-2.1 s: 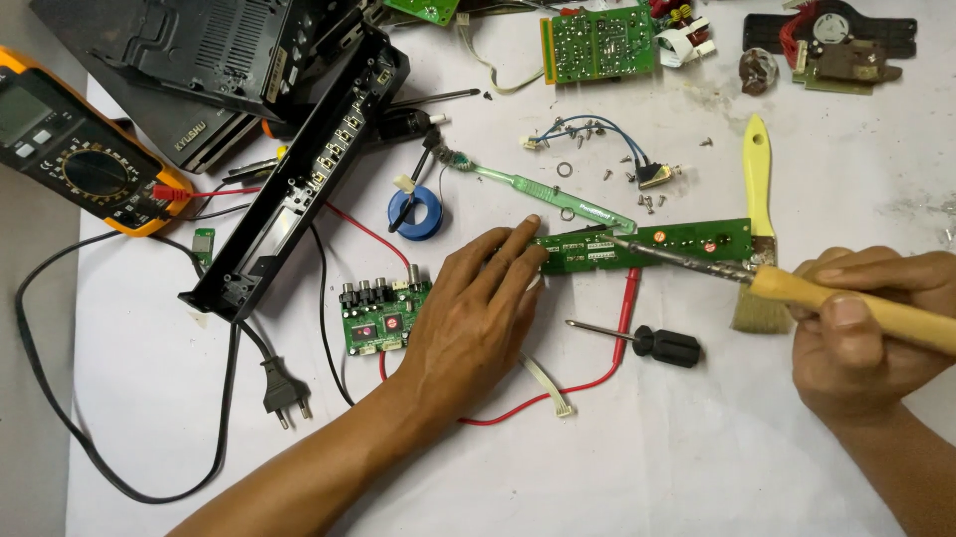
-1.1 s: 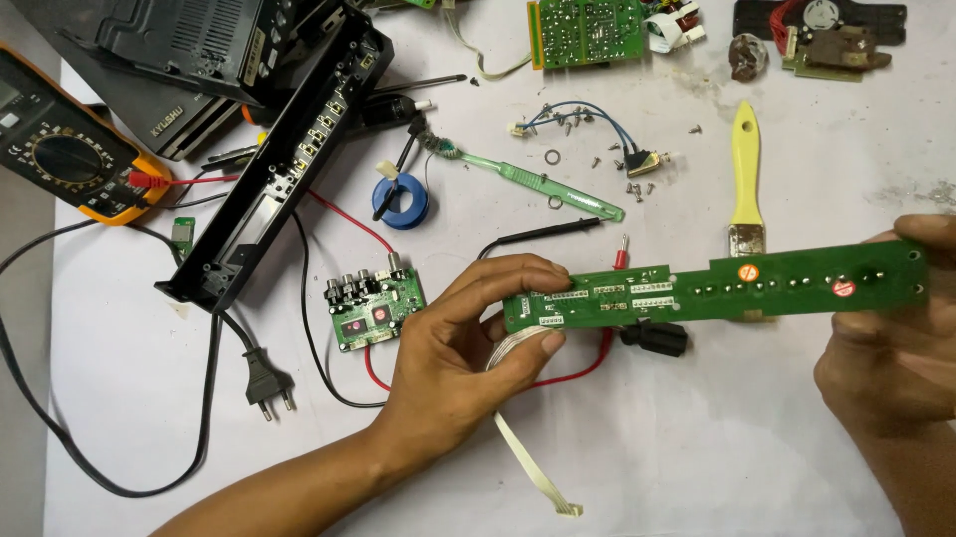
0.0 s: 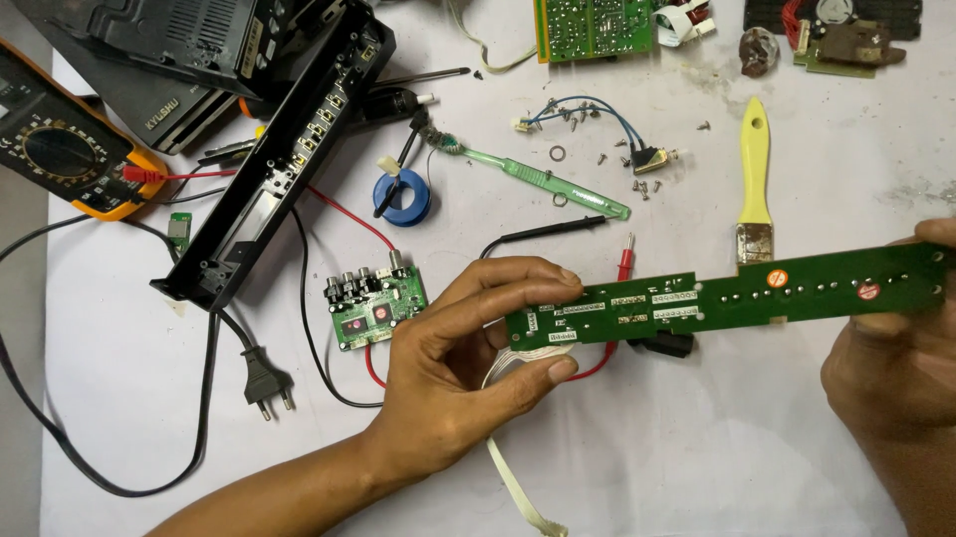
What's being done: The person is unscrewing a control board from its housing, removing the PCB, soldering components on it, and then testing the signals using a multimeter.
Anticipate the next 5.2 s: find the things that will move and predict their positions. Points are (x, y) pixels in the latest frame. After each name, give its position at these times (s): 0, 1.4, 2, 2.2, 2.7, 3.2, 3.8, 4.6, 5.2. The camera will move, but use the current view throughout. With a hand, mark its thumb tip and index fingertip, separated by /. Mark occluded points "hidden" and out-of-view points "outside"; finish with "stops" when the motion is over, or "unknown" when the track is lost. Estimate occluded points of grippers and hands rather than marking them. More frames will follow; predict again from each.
long green circuit board: (726, 300) (713, 286) (684, 271) (679, 272) (670, 269) (659, 266) (654, 263) (582, 237) (584, 224)
wooden-handled soldering iron: hidden hidden (949, 232) (939, 230) (931, 210) (910, 197) (902, 192) (944, 213) (836, 224)
left hand: (573, 365)/(571, 294) (556, 339)/(548, 260) (557, 315)/(541, 246) (553, 306)/(540, 244) (553, 302)/(538, 236) (549, 296)/(534, 244) (548, 295)/(533, 245) (508, 267)/(495, 220) (502, 258)/(525, 198)
right hand: (881, 321)/(914, 244) (854, 292)/(900, 237) (813, 297)/(926, 257) (808, 306)/(918, 259) (787, 302)/(900, 255) (775, 296)/(883, 242) (762, 297)/(885, 240) outside (929, 259)/(904, 246)

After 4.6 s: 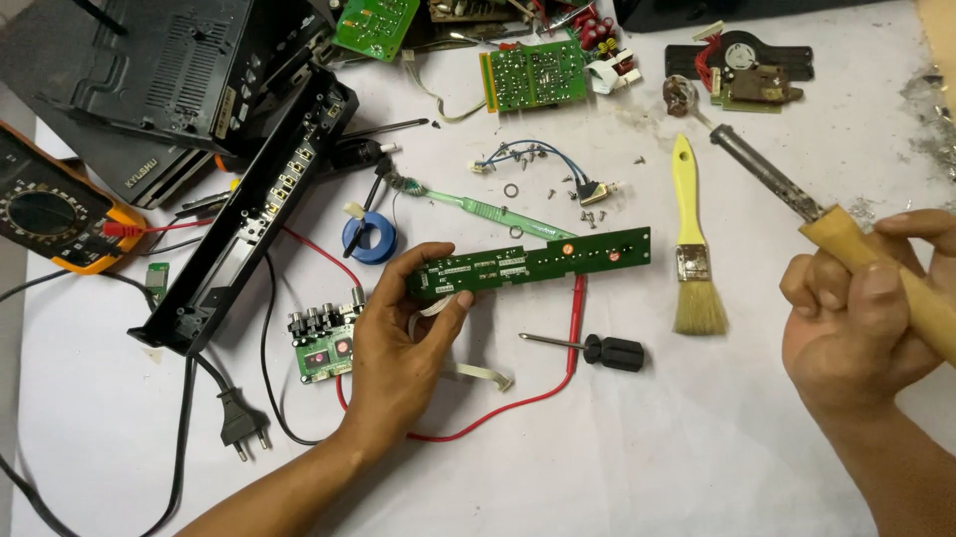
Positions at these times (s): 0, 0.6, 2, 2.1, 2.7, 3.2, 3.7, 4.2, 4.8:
wooden-handled soldering iron: (829, 228) (751, 239) (690, 279) (686, 276) (662, 279) stops
left hand: (466, 296)/(452, 254) (462, 287)/(476, 232) stops
right hand: (875, 262)/(886, 233) (824, 268)/(812, 257) (726, 282)/(739, 276) (718, 281)/(732, 275) (691, 290)/(707, 280) (686, 286)/(701, 277) stops

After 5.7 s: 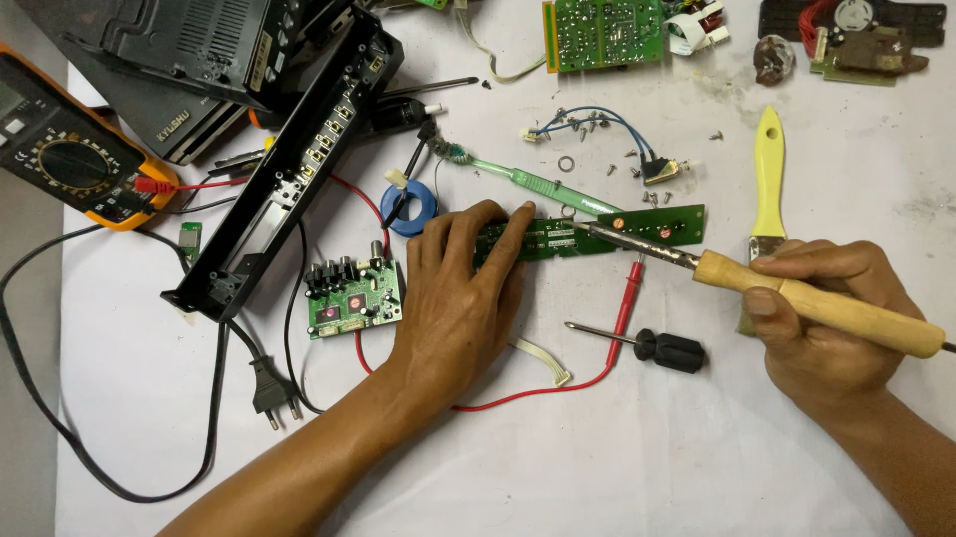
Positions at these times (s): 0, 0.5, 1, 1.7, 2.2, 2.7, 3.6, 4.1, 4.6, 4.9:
wooden-handled soldering iron: (732, 274) (800, 216) outside (948, 132) (955, 146) stops
red multimeter probe: (629, 295) (629, 295) (629, 295) (629, 295) (629, 295) (629, 299) (654, 338) (652, 433) (669, 421) (643, 439)
black multimeter probe: hidden hidden hidden hidden hidden hidden (462, 205) (595, 384) (604, 410) (620, 392)
stubby black-handled screwdriver: (645, 345) (645, 345) (645, 345) (645, 345) (645, 345) (645, 345) (622, 360) stops
left hand: (509, 265)/(527, 206) (509, 265)/(527, 206) (504, 273)/(528, 206) (508, 286)/(541, 226) (484, 355)/(465, 357) (393, 278)/(400, 246) (398, 222)/(387, 228) (512, 451)/(537, 404) (582, 474)/(569, 486) outside/(572, 522)
right hand: (753, 281)/(771, 267) (881, 215)/(864, 215) outside outside (873, 208)/(860, 214) (659, 318)/(618, 312) (648, 359)/(659, 350) (621, 460)/(647, 460) (630, 455)/(627, 402) (633, 432)/(639, 404)

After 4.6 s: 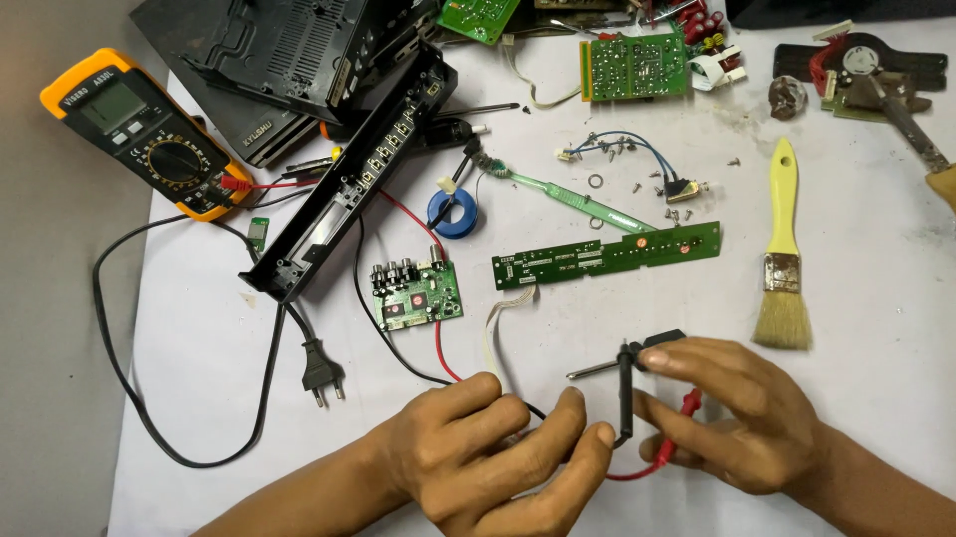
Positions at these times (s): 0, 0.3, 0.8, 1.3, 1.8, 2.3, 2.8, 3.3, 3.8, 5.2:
red multimeter probe: (684, 413) (660, 428) (644, 444) (690, 378) (695, 252) (698, 261) (701, 270) (697, 271) (699, 271) (712, 267)
black multimeter probe: (626, 391) (639, 383) (614, 398) (484, 260) (480, 249) (490, 257) stops
left hand: (609, 430)/(597, 440) (607, 507)/(597, 478) (623, 438)/(624, 350) (511, 278)/(519, 271) (500, 260)/(484, 251) (506, 268)/(503, 260) stops
right hand: (647, 443)/(646, 394) (651, 419)/(657, 394) (629, 445)/(616, 408) (655, 388)/(643, 351) (709, 268)/(694, 246) (714, 275)/(699, 259) (721, 280)/(707, 263) (717, 281)/(703, 265) (716, 282)/(706, 265) (735, 276)/(717, 258)

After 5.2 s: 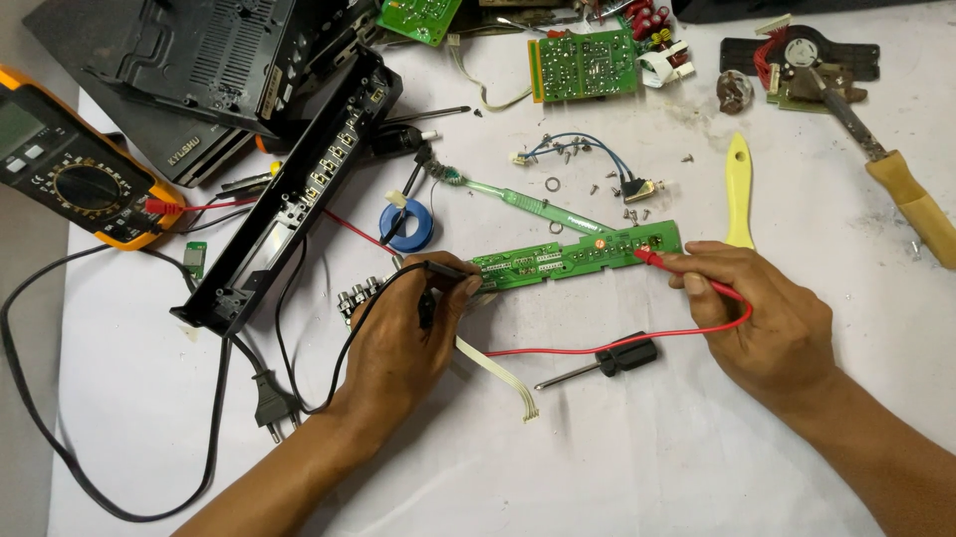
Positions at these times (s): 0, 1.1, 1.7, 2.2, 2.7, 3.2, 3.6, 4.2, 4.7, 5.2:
black multimeter probe: (450, 272) (459, 273) (451, 258) (485, 249) stops
left hand: (467, 283)/(467, 275) (478, 282)/(474, 276) (473, 271)/(461, 264) (506, 265)/(491, 265) stops

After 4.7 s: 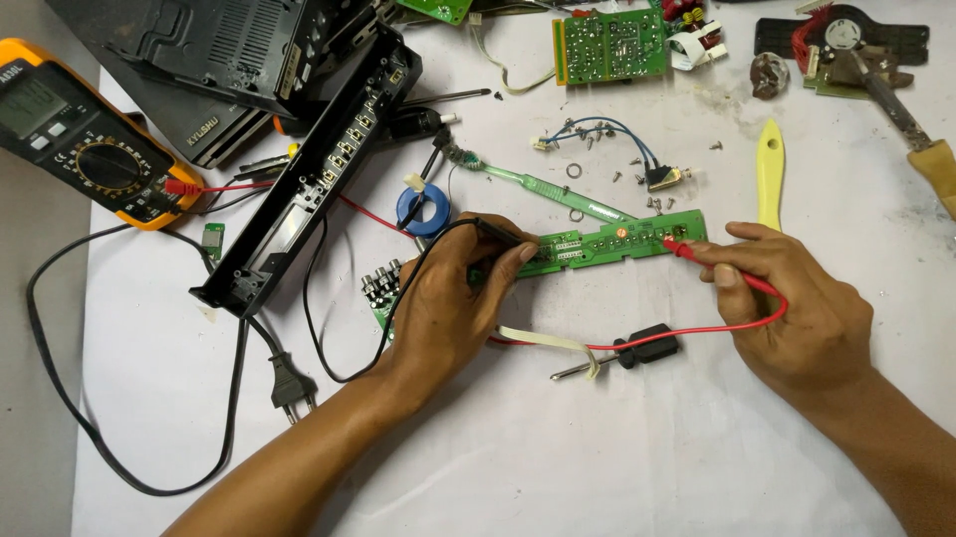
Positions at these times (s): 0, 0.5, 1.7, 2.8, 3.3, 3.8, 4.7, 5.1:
red multimeter probe: (704, 261) (702, 260) (715, 259) (725, 257) (723, 258) (735, 255) (737, 256) (684, 263)
right hand: (726, 264)/(713, 253) (728, 259)/(711, 249) (738, 261)/(723, 247) (747, 253)/(736, 246) (743, 257)/(728, 245) (761, 252)/(736, 240) (762, 255)/(748, 248) (704, 274)/(690, 257)

